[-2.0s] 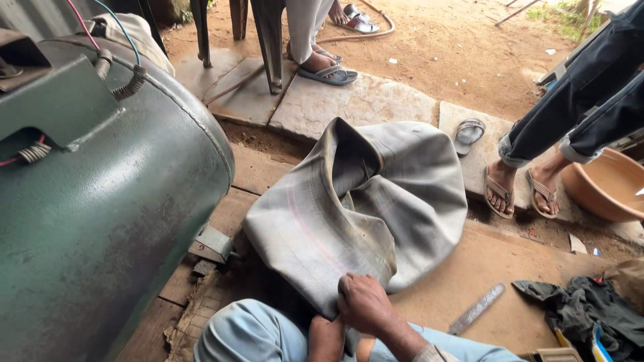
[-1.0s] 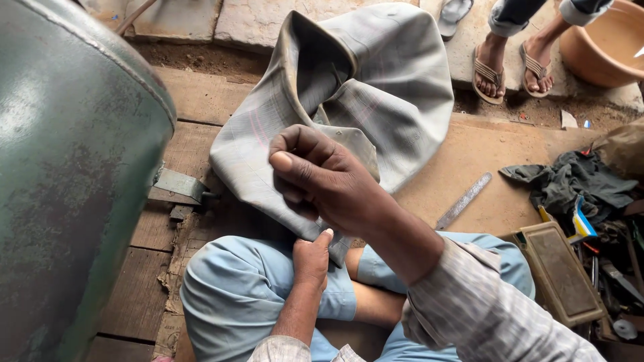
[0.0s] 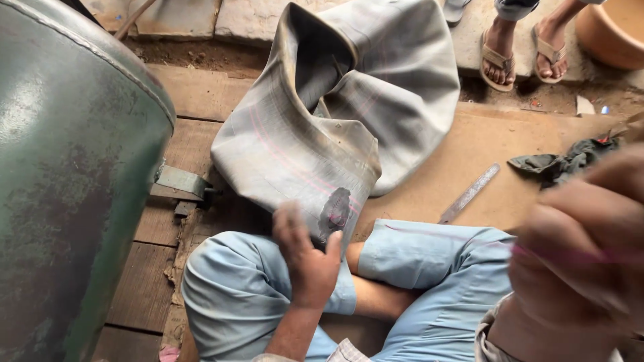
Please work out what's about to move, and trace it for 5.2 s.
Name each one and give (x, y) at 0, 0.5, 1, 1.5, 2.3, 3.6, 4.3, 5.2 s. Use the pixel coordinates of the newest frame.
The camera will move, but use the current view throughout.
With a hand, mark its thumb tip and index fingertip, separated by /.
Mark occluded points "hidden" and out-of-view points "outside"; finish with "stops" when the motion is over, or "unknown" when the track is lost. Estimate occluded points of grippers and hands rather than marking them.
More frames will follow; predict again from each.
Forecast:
needle with pink thread: (548, 253) (437, 189) (347, 227) (346, 232) (345, 230) (342, 224) (332, 226) (408, 141)
left hand: (336, 233)/(286, 206) (324, 210)/(327, 211) (323, 211)/(326, 210) (321, 210)/(325, 209) (318, 205)/(320, 206) (271, 184)/(282, 185) (274, 186)/(282, 187) (257, 186)/(256, 182)
right hand: (611, 201)/(606, 189) (475, 178)/(463, 167) (347, 235)/(350, 220) (347, 241)/(346, 238) (348, 235)/(346, 234) (343, 229)/(345, 222) (333, 226)/(338, 233) (424, 133)/(420, 130)

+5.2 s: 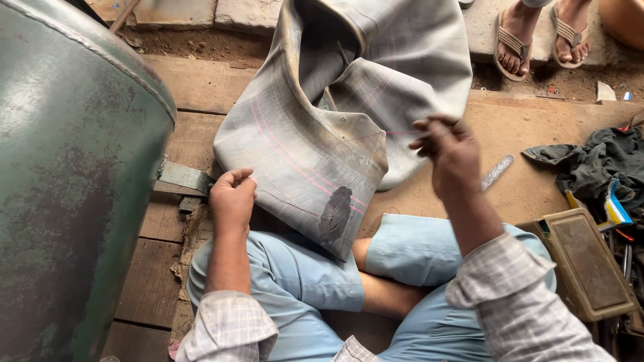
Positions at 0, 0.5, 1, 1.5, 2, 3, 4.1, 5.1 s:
needle with pink thread: (415, 132) (355, 207) (336, 226) (331, 212) (316, 221) (324, 219) (326, 218) (325, 209)
left hand: (252, 179)/(251, 175) (283, 210)/(238, 197) (306, 218)/(312, 222) (328, 227)/(319, 222) (336, 228)/(326, 213) stops
right hand: (433, 124)/(428, 120) (361, 211)/(361, 207) (341, 228)/(341, 222) (333, 216)/(331, 206) (316, 218)/(314, 215) (318, 218)/(319, 209) (318, 216)/(318, 208) (322, 212)/(324, 204)

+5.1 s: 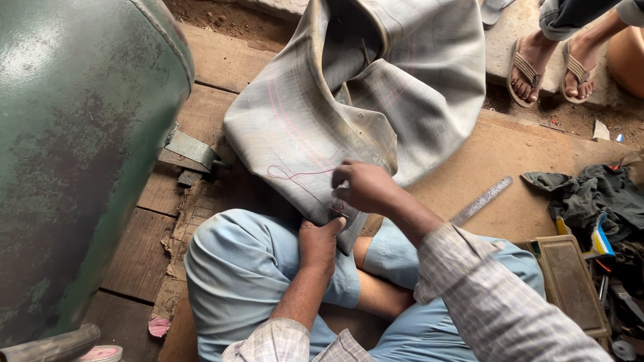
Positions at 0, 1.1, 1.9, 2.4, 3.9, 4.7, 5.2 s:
grey rubber inner tube: (355, 103) (365, 104) (364, 105) (367, 105) (368, 105) (368, 100) (358, 106)
needle with pink thread: (339, 200) (346, 204) (521, 238) (517, 242) (541, 256) hidden hidden
left hand: (345, 219)/(336, 204) (328, 203)/(317, 194) (329, 200)/(314, 196) (337, 200)/(305, 198) (349, 218)/(319, 209) (341, 220)/(328, 210) (326, 202)/(320, 202)
right hand: (336, 202)/(339, 195) (364, 201)/(360, 202) (524, 244)/(548, 249) (520, 244)/(544, 248) (551, 263)/(578, 270) (557, 258)/(585, 264) (477, 204)/(486, 190)

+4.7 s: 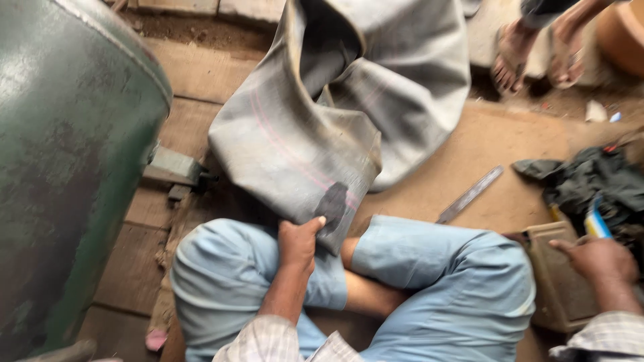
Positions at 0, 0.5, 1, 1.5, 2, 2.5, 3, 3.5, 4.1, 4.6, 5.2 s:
grey rubber inner tube: (339, 103) (328, 110) (311, 110) (308, 111) (308, 112) (311, 113) (317, 110) (318, 109) (316, 110) (316, 112) (313, 115)
needle with pink thread: hidden hidden (321, 205) (317, 204) (323, 217) (329, 223) (327, 221) (326, 218) stops
left hand: (323, 221)/(311, 213) (306, 205)/(303, 206) (294, 199)/(308, 206) (296, 198)/(311, 207) (292, 200)/(308, 208) (307, 212)/(314, 210) (311, 213)/(316, 212) (313, 212)/(318, 211) (317, 218)/(319, 216) (320, 219)/(322, 220) (323, 221)/(326, 219)
right hand: (551, 245)/(580, 248) (456, 196)/(465, 181) (328, 205)/(325, 201) (325, 201)/(320, 202) (330, 219)/(329, 215) (332, 223)/(330, 220) (330, 222)/(329, 219) (330, 221)/(329, 219) (331, 220)/(333, 218) stops

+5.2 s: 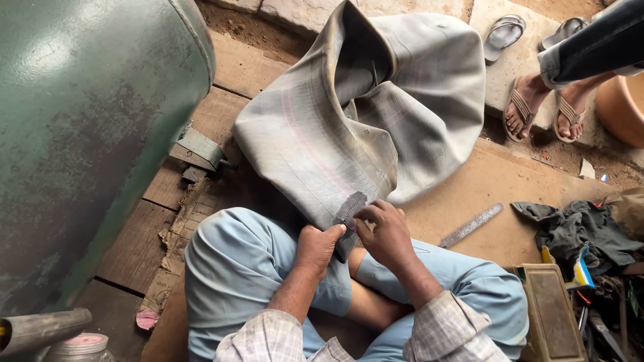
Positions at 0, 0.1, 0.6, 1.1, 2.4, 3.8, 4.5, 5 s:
grey rubber inner tube: (357, 121) (355, 121) (355, 117) (356, 118) (374, 116) stops
needle with pink thread: (349, 222) (343, 218) (337, 200) (331, 182) (426, 198) (352, 247) (351, 227) (338, 247)
left hand: (345, 227)/(345, 225) (345, 227)/(345, 225) (346, 228)/(344, 236) (344, 228)/(345, 230) (331, 208)/(334, 209) (328, 204)/(335, 208) stops
right hand: (353, 222)/(356, 220) (347, 218)/(348, 216) (336, 207)/(341, 206) (328, 182)/(330, 187) (451, 207)/(439, 187) (358, 259)/(353, 254) (361, 229)/(360, 225) (347, 246)/(346, 243)

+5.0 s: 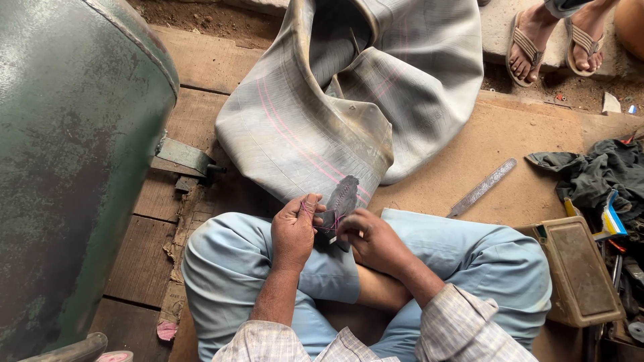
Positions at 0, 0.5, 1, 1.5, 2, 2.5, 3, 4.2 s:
needle with pink thread: (334, 238) (352, 235) (346, 204) (355, 206) (335, 212) (333, 212) (381, 195) (429, 160)
left hand: (314, 196)/(324, 198) (312, 196)/(321, 198) (289, 189)/(298, 192) (209, 189)/(220, 187) (251, 150)/(266, 154) (249, 154)/(253, 158) (230, 158)/(239, 159) (402, 184)/(402, 178)
right hand: (343, 236)/(341, 233) (359, 238)/(356, 234) (355, 199)/(352, 198) (361, 220)/(359, 211) (324, 250)/(335, 213) (331, 242)/(331, 214) (392, 191)/(387, 182) (465, 135)/(457, 127)

